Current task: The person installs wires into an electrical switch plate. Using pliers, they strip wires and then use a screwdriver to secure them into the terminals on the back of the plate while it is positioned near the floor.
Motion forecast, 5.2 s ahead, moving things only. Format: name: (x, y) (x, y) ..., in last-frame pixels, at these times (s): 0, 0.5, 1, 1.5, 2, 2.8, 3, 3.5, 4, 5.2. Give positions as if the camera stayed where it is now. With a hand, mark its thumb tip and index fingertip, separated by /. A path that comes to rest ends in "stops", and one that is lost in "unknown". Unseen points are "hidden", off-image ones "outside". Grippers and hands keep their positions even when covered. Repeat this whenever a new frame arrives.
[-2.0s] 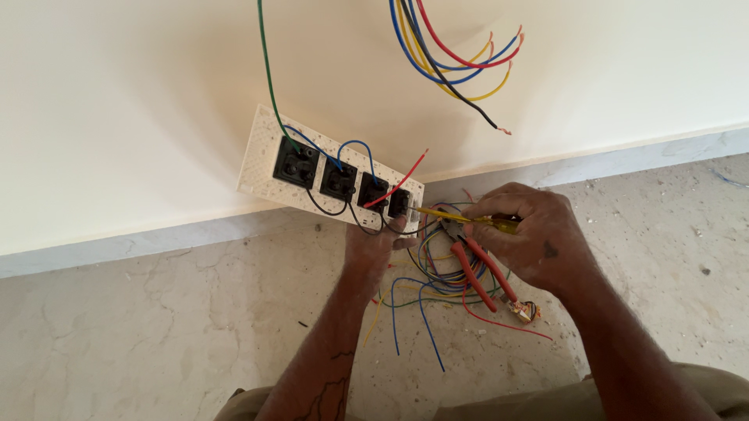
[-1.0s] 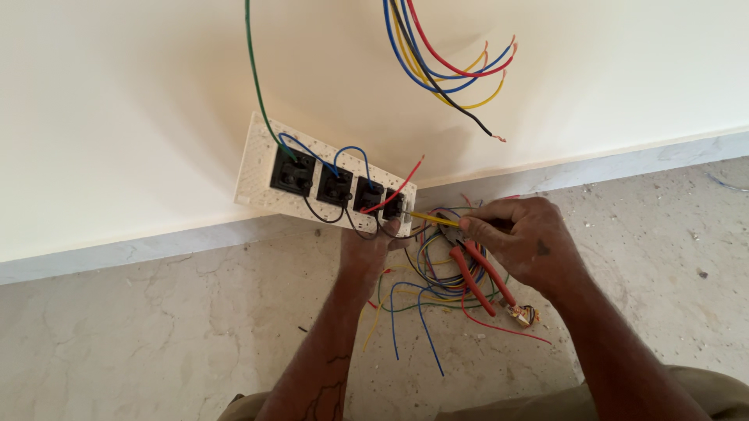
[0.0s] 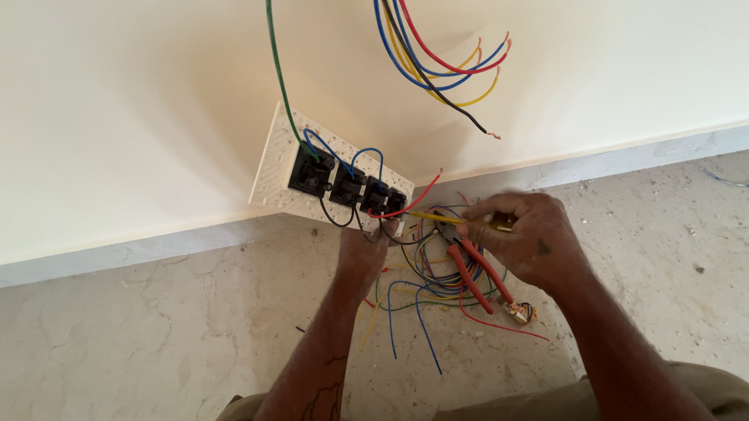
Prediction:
white switch plate with black sockets: (337, 180) (336, 181) (333, 180) (338, 178) (335, 180) (329, 179) (331, 180) (338, 182) (344, 178) (394, 184)
yellow screwdriver: (461, 221) (461, 221) (461, 219) (462, 219) (461, 223) (470, 202) (465, 204) (455, 201) (455, 217) (467, 201)
short red wire: (413, 202) (411, 202) (410, 197) (414, 199) (413, 197) (392, 179) (395, 179) (401, 181) (410, 181) (452, 205)
short black jumper wire: (405, 242) (403, 240) (402, 237) (404, 240) (403, 238) (405, 233) (407, 236) (410, 217) (412, 229) (428, 235)
left hand: (393, 220)/(390, 206) (393, 219)/(388, 203) (393, 217)/(388, 203) (395, 218)/(390, 201) (393, 218)/(385, 198) (407, 216)/(402, 199) (408, 217)/(402, 199) (412, 222)/(408, 204) (415, 223)/(412, 205) (438, 257)/(437, 235)
right hand: (463, 225)/(470, 221) (464, 226)/(463, 217) (465, 221)/(465, 215) (469, 220)/(469, 216) (465, 232)/(465, 218) (446, 224)/(443, 213) (444, 231)/(445, 223) (445, 212)/(462, 227) (437, 240)/(439, 211) (445, 222)/(445, 216)

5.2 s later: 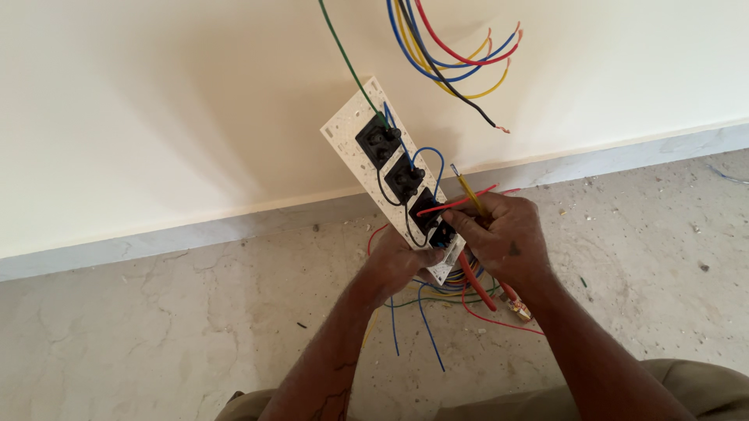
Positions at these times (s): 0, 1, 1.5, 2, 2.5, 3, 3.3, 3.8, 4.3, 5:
white switch plate with black sockets: (399, 179) (396, 178) (398, 179) (398, 184) (375, 173) (333, 179) (312, 176) (312, 176) (324, 175) (320, 177)
yellow screwdriver: (473, 196) (467, 202) (461, 209) (459, 207) (473, 198) (464, 190) (459, 210) (463, 205) (457, 215) (457, 212)
short red wire: (456, 201) (454, 201) (456, 199) (447, 200) (436, 183) (382, 162) (374, 165) (379, 169) (404, 194) (397, 195)
short black jumper wire: (433, 230) (429, 229) (430, 230) (431, 234) (417, 217) (387, 201) (371, 199) (370, 200) hidden hidden
left hand: (442, 253)/(441, 231) (442, 250)/(439, 229) (441, 251)/(441, 223) (440, 254)/(441, 228) (432, 233)/(433, 211) (411, 214)/(404, 193) (390, 207)/(380, 187) (389, 206)/(380, 185) (387, 208)/(385, 199) (385, 206)/(382, 192)
right hand: (450, 218)/(450, 212) (448, 222)/(452, 217) (444, 230)/(452, 223) (441, 235)/(445, 228) (457, 229)/(457, 217) (471, 222)/(464, 196) (460, 222)/(470, 200) (456, 220)/(465, 200) (454, 224)/(474, 208) (455, 223)/(472, 214)

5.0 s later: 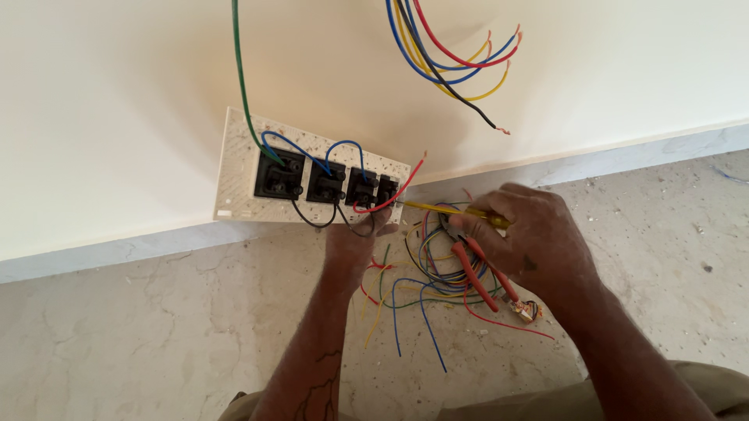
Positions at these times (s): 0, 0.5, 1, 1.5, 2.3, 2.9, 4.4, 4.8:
white switch plate with black sockets: (318, 179) (316, 180) (316, 183) (317, 186) (299, 199) (315, 190) (363, 193) (416, 207)
yellow screwdriver: (456, 213) (449, 219) (445, 224) (441, 229) (431, 232) (441, 226) (519, 191) (539, 186)
short red wire: (397, 195) (395, 199) (393, 211) (396, 212) (386, 223) (393, 216) (418, 186) (454, 206)
left hand: (385, 207)/(381, 192) (377, 213)/(379, 207) (369, 218)/(376, 218) (365, 222)/(371, 218) (360, 217)/(361, 213) (367, 226)/(368, 222) (437, 234)/(426, 207) (464, 268)/(456, 236)
right hand: (454, 225)/(472, 215) (450, 228)/(459, 214) (447, 237)/(459, 219) (446, 243)/(452, 235) (436, 240)/(457, 238) (446, 238)/(455, 229) (472, 218)/(473, 202) (489, 184)/(476, 185)

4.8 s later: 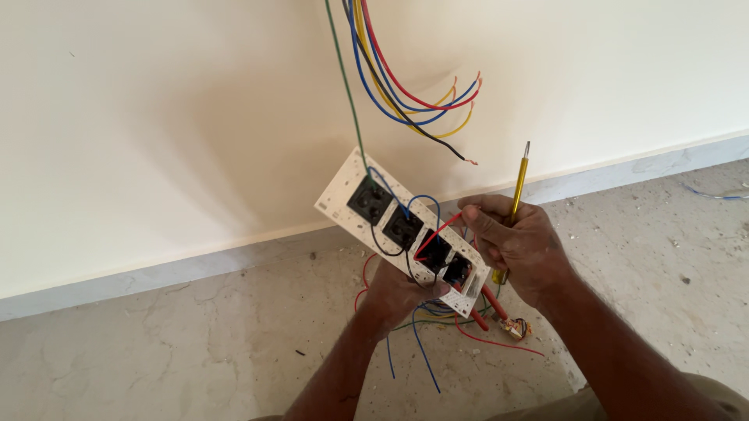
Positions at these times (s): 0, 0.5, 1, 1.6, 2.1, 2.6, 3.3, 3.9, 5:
white switch plate with black sockets: (405, 232) (409, 230) (401, 231) (394, 225) (386, 209) (379, 207) (354, 218) (358, 215) (382, 230)
yellow screwdriver: (514, 210) (521, 211) (514, 215) (509, 218) (497, 222) (493, 221) (495, 205) (524, 168) (514, 168)
short red wire: (439, 230) (440, 229) (436, 232) (431, 240) (425, 240) (431, 240) (415, 232) (413, 230) (429, 234)
left hand: (451, 288)/(443, 258) (448, 288)/(437, 251) (436, 280)/(430, 250) (423, 274)/(416, 248) (366, 231)/(353, 242) (424, 254)/(421, 240) (412, 244)/(410, 233) (409, 241)/(407, 233) (429, 244)/(430, 244)
right hand: (469, 209)/(459, 210) (474, 209)/(464, 211) (473, 212)/(465, 223) (469, 217)/(460, 229) (453, 226)/(445, 234) (450, 226)/(440, 234) (449, 205)/(447, 202) (464, 184)/(470, 154) (458, 177)/(468, 132)

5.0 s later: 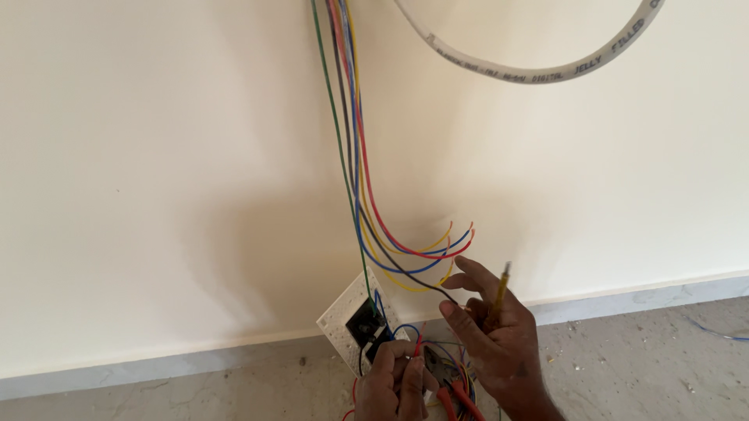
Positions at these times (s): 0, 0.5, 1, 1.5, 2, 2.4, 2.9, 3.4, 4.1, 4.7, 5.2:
white switch plate with black sockets: (372, 338) (373, 337) (373, 337) (372, 340) (361, 339) (360, 333) (354, 338) (366, 341) (366, 343) (374, 342) (360, 345)
yellow screwdriver: (497, 304) (476, 308) (476, 299) (463, 297) (486, 320) (479, 348) outside (460, 393) (481, 379) (487, 380) (469, 413)
short red wire: (418, 347) (421, 349) (426, 349) (429, 352) (414, 345) (406, 340) (385, 362) hidden hidden hidden hidden
long yellow wire: (396, 282) (383, 262) (395, 265) (393, 244) (416, 245) (388, 271) (397, 280) (398, 291) (383, 295) (377, 295) (387, 298)
left hand: (416, 359)/(418, 357) (418, 359)/(423, 356) (422, 359)/(425, 358) (421, 366)/(424, 361) (401, 349)/(413, 343) (401, 344)/(407, 338) (407, 356)/(413, 348) (409, 357)/(421, 356) (409, 361)/(412, 359) (409, 356)/(416, 352) (414, 361)/(416, 360)
right hand: (446, 306)/(458, 262) (446, 300)/(470, 255) (450, 292)/(453, 282) (447, 292)/(446, 274) (448, 312)/(436, 324) (421, 342)/(424, 336) (434, 369)/(428, 348) (427, 362)/(434, 353) (431, 364)/(431, 358) (430, 372)/(432, 340) (424, 374)/(430, 358)

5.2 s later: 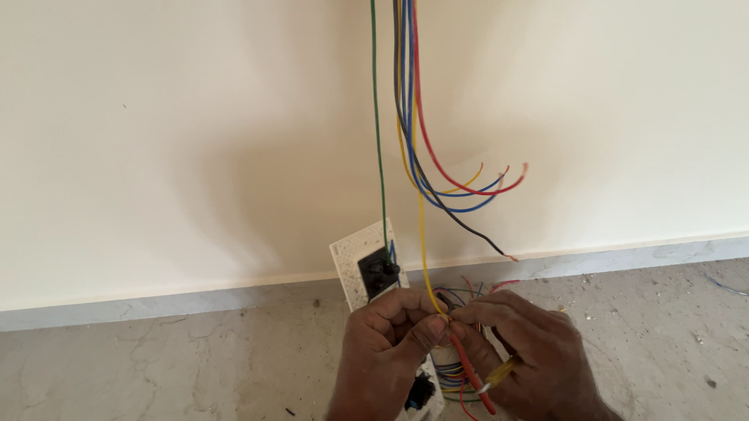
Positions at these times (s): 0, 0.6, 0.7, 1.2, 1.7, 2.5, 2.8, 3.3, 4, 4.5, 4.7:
white switch plate with black sockets: (384, 297) (382, 296) (381, 296) (380, 293) (393, 278) (388, 276) (388, 280) (377, 283) (379, 280) stops
yellow screwdriver: (506, 371) (518, 329) (519, 342) (502, 377) (492, 318) (497, 353) (499, 319) (493, 341) (497, 321) (502, 366) (480, 363)
long yellow wire: (424, 246) (427, 247) (421, 248) (422, 246) (433, 230) (427, 232) (436, 231) (424, 233) (425, 232) (425, 236) (430, 238)
left hand: (443, 316)/(445, 315) (439, 322)/(438, 322) (439, 318)/(440, 318) (439, 318)/(446, 308) (443, 298)/(454, 290) (444, 296)/(454, 286) (446, 299)/(453, 287) (441, 297)/(446, 292) (432, 295)/(440, 292) (438, 302)/(450, 295) (442, 304)/(453, 300)
right hand: (455, 329)/(462, 313) (459, 323)/(454, 332) (464, 327)/(457, 304) (468, 347)/(456, 308) (449, 308)/(448, 311) (465, 321)/(466, 287) (462, 299)/(462, 302) (470, 318)/(460, 285) (450, 317)/(445, 307) (458, 320)/(467, 296) (450, 322)/(466, 301)

